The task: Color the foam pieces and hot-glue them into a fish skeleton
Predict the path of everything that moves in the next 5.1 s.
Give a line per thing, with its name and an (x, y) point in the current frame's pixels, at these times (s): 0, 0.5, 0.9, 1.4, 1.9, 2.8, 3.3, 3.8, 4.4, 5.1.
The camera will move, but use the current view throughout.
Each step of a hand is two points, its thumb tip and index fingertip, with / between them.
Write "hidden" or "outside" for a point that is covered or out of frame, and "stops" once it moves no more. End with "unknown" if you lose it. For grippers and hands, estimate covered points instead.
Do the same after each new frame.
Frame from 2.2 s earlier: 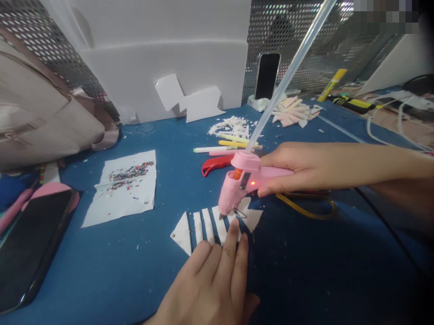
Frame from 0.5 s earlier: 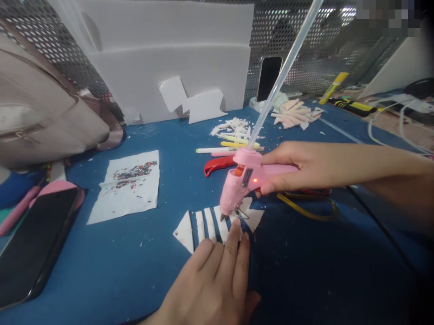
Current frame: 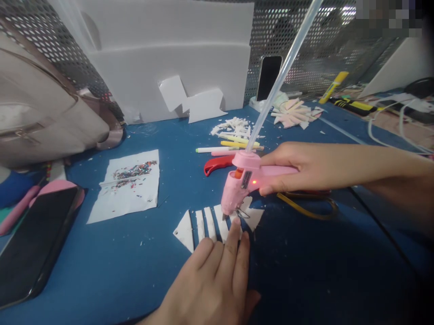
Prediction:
pink hot glue gun with glue stick: (246, 178) (246, 179) (246, 180) (246, 180) (247, 176) (249, 178) (251, 179) (258, 182) (257, 182) (263, 184)
left hand: (253, 278)/(248, 238) (254, 280)/(247, 238) (256, 280)/(248, 238) (255, 278)/(247, 237) (253, 278)/(247, 238) (253, 284)/(253, 243) (232, 151)/(235, 130) (297, 113)/(291, 109) (286, 120)/(290, 112) (287, 131)/(292, 121)
right hand: (259, 194)/(268, 191) (262, 194)/(258, 191) (261, 194)/(263, 194) (266, 194)/(268, 195) (266, 192)/(270, 191) unknown

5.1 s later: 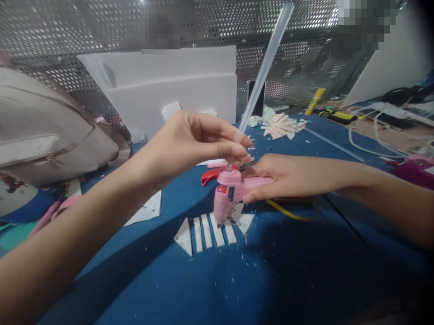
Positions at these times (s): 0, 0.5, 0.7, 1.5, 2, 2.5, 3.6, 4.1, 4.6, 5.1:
pink hot glue gun with glue stick: (233, 190) (235, 183) (236, 184) (236, 182) (234, 188) (233, 189) hidden (233, 189) stops
left hand: (246, 153)/(248, 147) (224, 132)/(231, 127) unknown

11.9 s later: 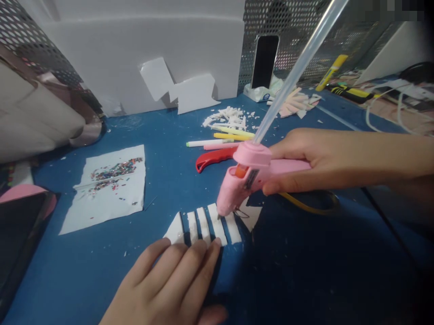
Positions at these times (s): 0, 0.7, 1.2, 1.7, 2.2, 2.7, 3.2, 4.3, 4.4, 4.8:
pink hot glue gun with glue stick: (252, 174) (267, 143) (359, 111) (311, 139) (284, 169) (283, 173) (283, 174) (284, 176) (285, 174) (282, 176)
left hand: (221, 299)/(218, 247) (223, 317)/(223, 268) (222, 313)/(225, 275) outside/(262, 274) (286, 289)/(263, 233) (284, 288)/(261, 229) (286, 285)/(260, 227) (287, 289)/(259, 228) stops
right hand: (264, 190)/(263, 188) (276, 164)/(284, 165) (339, 128)/(336, 138) (313, 152)/(325, 168) (292, 187)/(295, 189) (288, 189)/(285, 190) (288, 188)/(283, 190) (290, 193)/(290, 194) (289, 192)/(299, 195) (287, 194)/(295, 196)

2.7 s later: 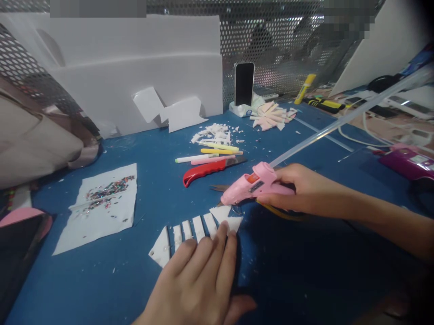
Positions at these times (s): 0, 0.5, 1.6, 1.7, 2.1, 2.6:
right hand: (258, 200)/(261, 200) (257, 199)/(259, 200) (258, 204)/(263, 204) (258, 202)/(269, 205) (257, 205)/(267, 206) (259, 208)/(265, 206)

